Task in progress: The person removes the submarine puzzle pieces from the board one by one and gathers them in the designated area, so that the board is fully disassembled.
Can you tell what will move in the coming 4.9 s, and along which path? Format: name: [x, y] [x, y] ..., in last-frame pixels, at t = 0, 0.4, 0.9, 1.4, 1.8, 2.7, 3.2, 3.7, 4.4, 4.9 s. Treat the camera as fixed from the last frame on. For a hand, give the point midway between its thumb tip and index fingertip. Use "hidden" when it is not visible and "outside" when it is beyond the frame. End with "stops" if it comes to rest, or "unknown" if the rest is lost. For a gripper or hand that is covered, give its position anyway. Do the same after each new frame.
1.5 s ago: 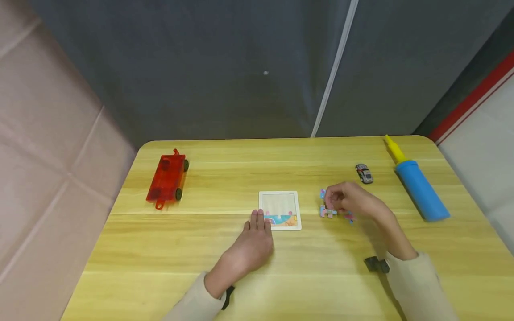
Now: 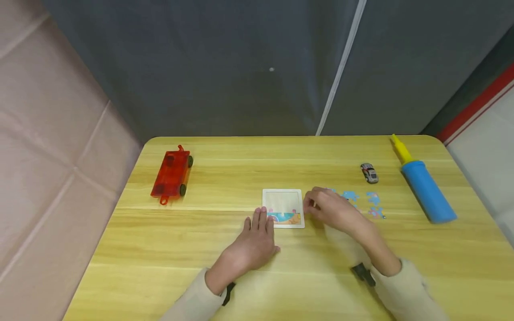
orange corner puzzle piece: [296, 218] [296, 218] [294, 221] [294, 221] [338, 215] [393, 236] [391, 235] [393, 236] stops
right hand: [308, 212] [293, 218] [297, 218] [296, 213] [338, 209] [394, 230] [398, 230] [376, 222] [288, 220] [287, 223]

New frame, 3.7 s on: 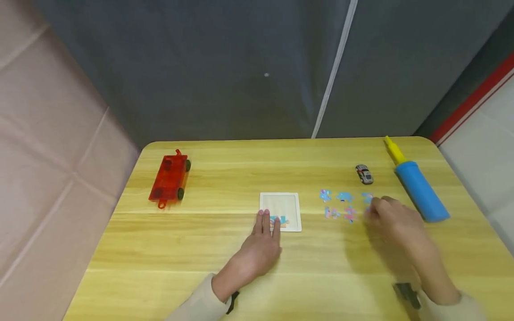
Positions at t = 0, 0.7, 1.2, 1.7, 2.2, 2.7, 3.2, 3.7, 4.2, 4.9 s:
blue puzzle piece with sandy edge: [282, 222] [282, 222] [279, 222] [279, 221] [307, 220] [354, 233] [356, 231] [354, 231] [360, 233] [360, 233]
left hand: [279, 235] [280, 236] [276, 234] [275, 232] [277, 235] [279, 237] [276, 237] [276, 238] [276, 238] [268, 229]
right hand: [371, 221] [285, 221] [284, 224] [284, 220] [313, 217] [360, 229] [366, 230] [358, 228] [292, 210] [270, 221]

